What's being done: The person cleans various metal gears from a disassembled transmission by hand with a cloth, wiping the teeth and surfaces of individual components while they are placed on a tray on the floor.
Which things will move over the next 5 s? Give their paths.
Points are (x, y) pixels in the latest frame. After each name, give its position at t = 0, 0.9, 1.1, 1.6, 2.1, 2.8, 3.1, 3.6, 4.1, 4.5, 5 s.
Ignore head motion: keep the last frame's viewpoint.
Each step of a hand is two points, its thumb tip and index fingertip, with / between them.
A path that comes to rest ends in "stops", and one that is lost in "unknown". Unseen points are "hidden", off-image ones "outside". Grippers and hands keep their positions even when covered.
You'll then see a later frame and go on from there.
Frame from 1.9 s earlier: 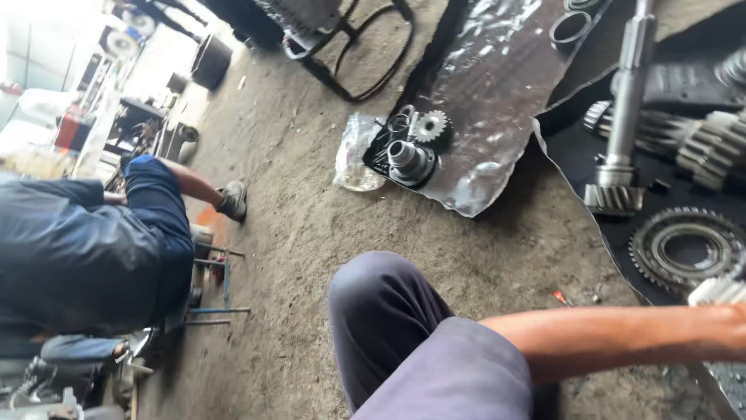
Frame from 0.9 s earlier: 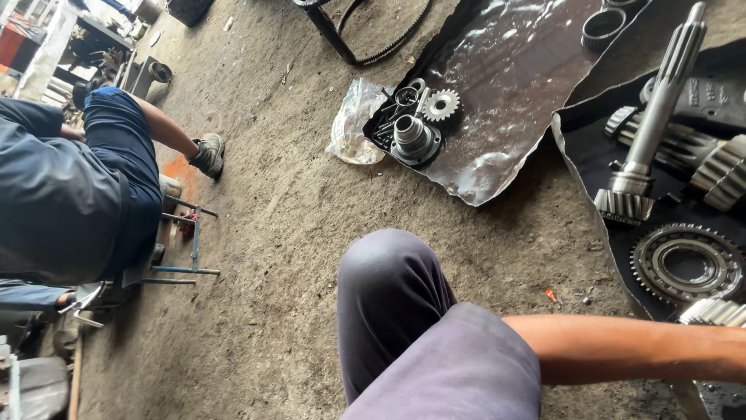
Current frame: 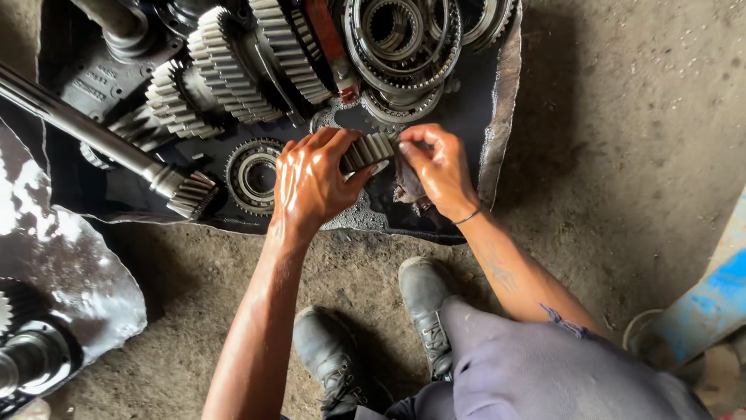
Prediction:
silver toothed gear: (357, 155) (367, 162) (367, 164) (374, 167) (372, 164) (399, 151) hidden hidden hidden (443, 101) (435, 90)
dirty pinkish cloth: (409, 182) (417, 189) (412, 190) (418, 196) (419, 196) (435, 179) (401, 159) (444, 140) (513, 109) (503, 115) (491, 119)
left hand: (375, 169)/(357, 133) (382, 180)/(366, 143) (382, 182)/(366, 145) (385, 181)/(370, 143) (383, 182)/(368, 146) (398, 177)/(381, 137) (428, 163)/(417, 112) unknown
right hand: (404, 151)/(403, 145) (405, 164)/(404, 154) (408, 165)/(403, 158) (409, 155)/(404, 148) (417, 188)/(413, 182) (443, 166)/(442, 162) (410, 169)/(407, 154) unknown

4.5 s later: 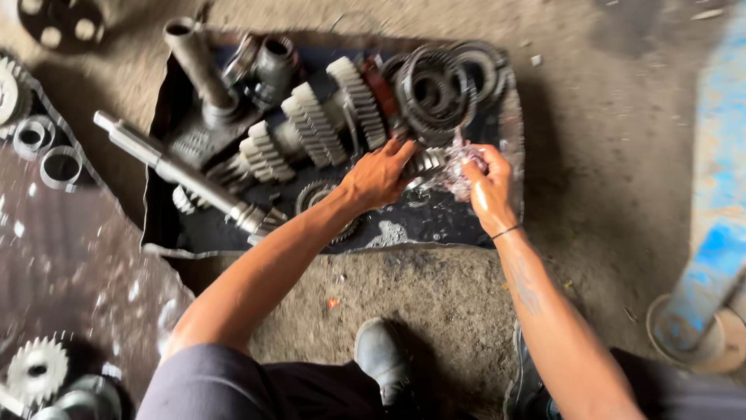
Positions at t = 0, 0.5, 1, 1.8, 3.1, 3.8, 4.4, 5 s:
silver toothed gear: (417, 165) (410, 158) (395, 163) (395, 166) (391, 159) (388, 162) (408, 164) (406, 164)
dirty pinkish cloth: (462, 169) (454, 173) (420, 161) (418, 184) (411, 172) (407, 176) (442, 215) (470, 178)
left hand: (410, 182)/(414, 151) (418, 179)/(402, 140) (405, 180)/(397, 141) (409, 175)/(394, 152) (405, 168)/(393, 142) (400, 171)/(389, 144) (407, 171)/(397, 140) (404, 167)/(395, 141)
right hand: (468, 164)/(465, 158) (456, 157)/(454, 152) (417, 165)/(417, 158) (420, 161)/(419, 155) (407, 137)/(409, 133) (399, 132)/(398, 128) (447, 208)/(449, 194) (473, 159)/(469, 156)

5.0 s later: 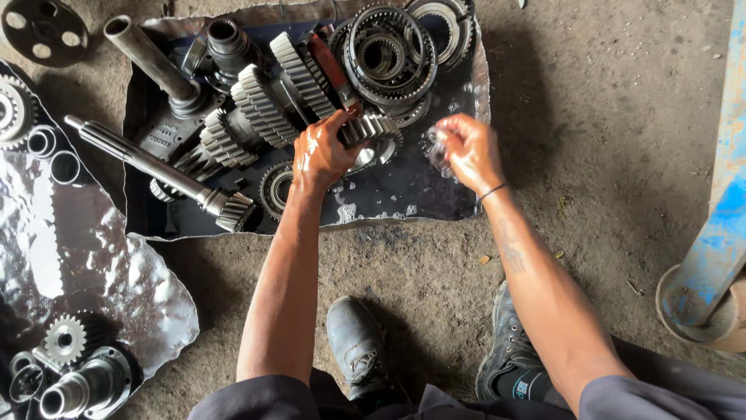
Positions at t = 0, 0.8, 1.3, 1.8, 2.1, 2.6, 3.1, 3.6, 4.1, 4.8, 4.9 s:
silver toothed gear: (367, 138) (352, 131) (350, 132) stops
dirty pinkish cloth: (439, 149) (379, 133) (383, 146) (376, 146) (381, 155) (382, 151) (378, 152) (374, 150) stops
left hand: (366, 141)/(354, 112) (361, 142)/(349, 107) (360, 143)/(348, 109) (359, 142)/(344, 109) (362, 142)/(344, 109) (359, 142)/(344, 110) (354, 141)/(341, 116) (355, 140)/(338, 115) (352, 143)/(341, 118) (354, 145)/(342, 115) (353, 142)/(340, 112)
right hand: (441, 129)/(437, 126) (377, 129)/(378, 104) (379, 121)/(379, 110) (374, 113)/(376, 111) (360, 132)/(367, 115) (364, 121)/(371, 113) (372, 116)/(369, 109) (369, 116)/(363, 110) (367, 118)/(365, 116) stops

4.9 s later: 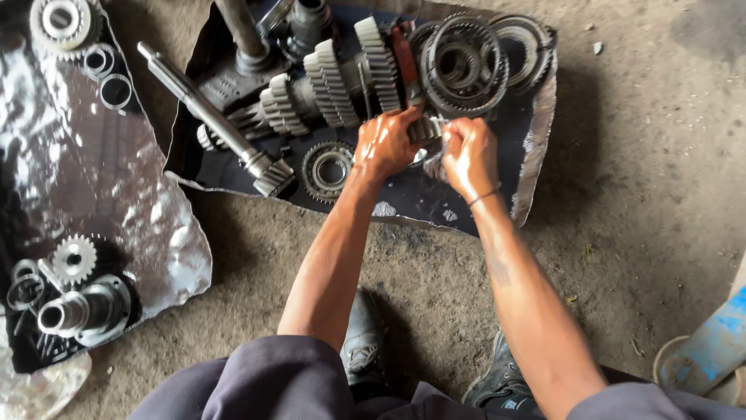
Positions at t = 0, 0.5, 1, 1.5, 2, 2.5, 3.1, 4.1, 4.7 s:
silver toothed gear: (418, 134) (423, 131) (424, 134) (425, 134) (427, 137) (431, 138) (442, 137) stops
dirty pinkish cloth: (438, 161) (441, 163) (447, 154) (448, 154) (450, 159) (453, 185) (454, 159) (454, 160) (463, 160)
left hand: (424, 143)/(420, 112) (427, 142)/(426, 105) (430, 141)/(428, 107) (425, 145)/(427, 112) (426, 147)/(425, 113) (431, 142)/(434, 106) (442, 149)/(443, 116) (434, 147)/(435, 120) (440, 147)/(437, 120)
right hand: (447, 123)/(446, 123) (452, 139)/(449, 142) (461, 126)/(457, 121) (459, 124)/(453, 121) (461, 127)/(456, 123) (465, 163)/(460, 163) (460, 137)/(458, 132) (463, 129)/(458, 125) (470, 144)/(466, 140)

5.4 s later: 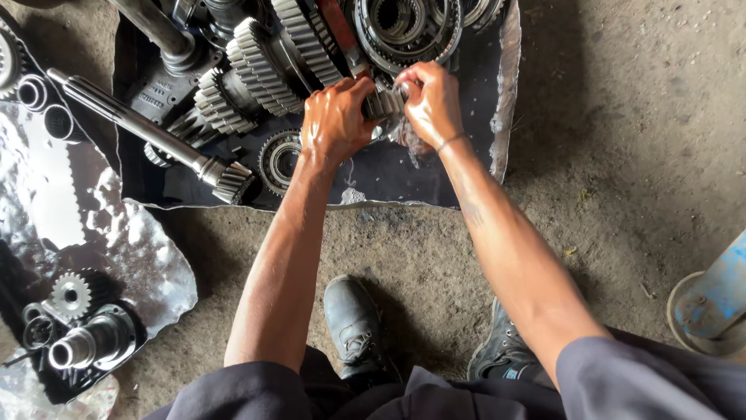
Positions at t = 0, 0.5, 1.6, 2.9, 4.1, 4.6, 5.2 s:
dirty pinkish cloth: (407, 133) (405, 129) (398, 127) (392, 128) (419, 141) (408, 134) (409, 144)
right hand: (412, 95)/(406, 94) (411, 91)/(404, 90) (396, 95)/(391, 88) (390, 93)/(387, 93) (420, 109)/(416, 107) (399, 84)/(398, 88) (418, 108)/(412, 108)

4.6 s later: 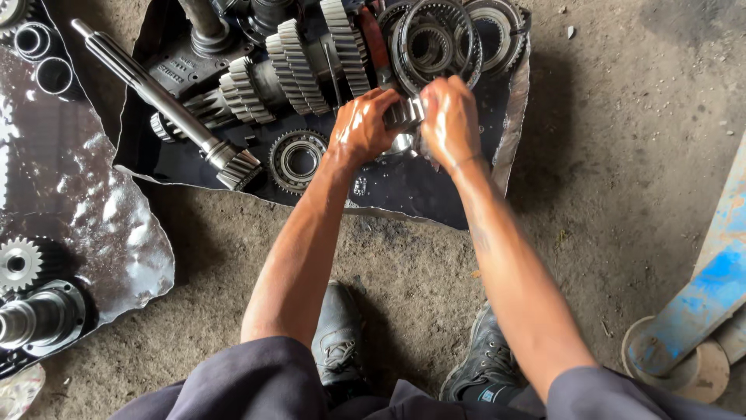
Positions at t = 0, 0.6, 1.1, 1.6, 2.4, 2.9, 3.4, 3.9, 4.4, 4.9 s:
silver toothed gear: (399, 120) (403, 118) (405, 111) (405, 122) (403, 119) (409, 111) (418, 105) (411, 105) (419, 111) (405, 110)
dirty pinkish cloth: (429, 144) (428, 152) (433, 135) (440, 146) (436, 146) (430, 136) (436, 156) (431, 129) (447, 138) (443, 127)
left hand: (407, 125)/(398, 98) (406, 125)/(397, 96) (403, 122)/(401, 89) (409, 125)/(400, 87) (407, 124)/(400, 97) (420, 134)/(408, 87) (425, 109)/(416, 80) (418, 110)/(412, 88) (419, 110)/(416, 104) (421, 109)/(426, 78)
right hand: (430, 97)/(428, 101) (442, 121)/(437, 120) (442, 86)/(438, 88) (434, 104)/(427, 105) (439, 101)/(433, 101) (439, 91)/(431, 87) (446, 122)/(442, 122) (440, 81)/(437, 82) (437, 100)/(436, 87) (443, 78)/(441, 80)

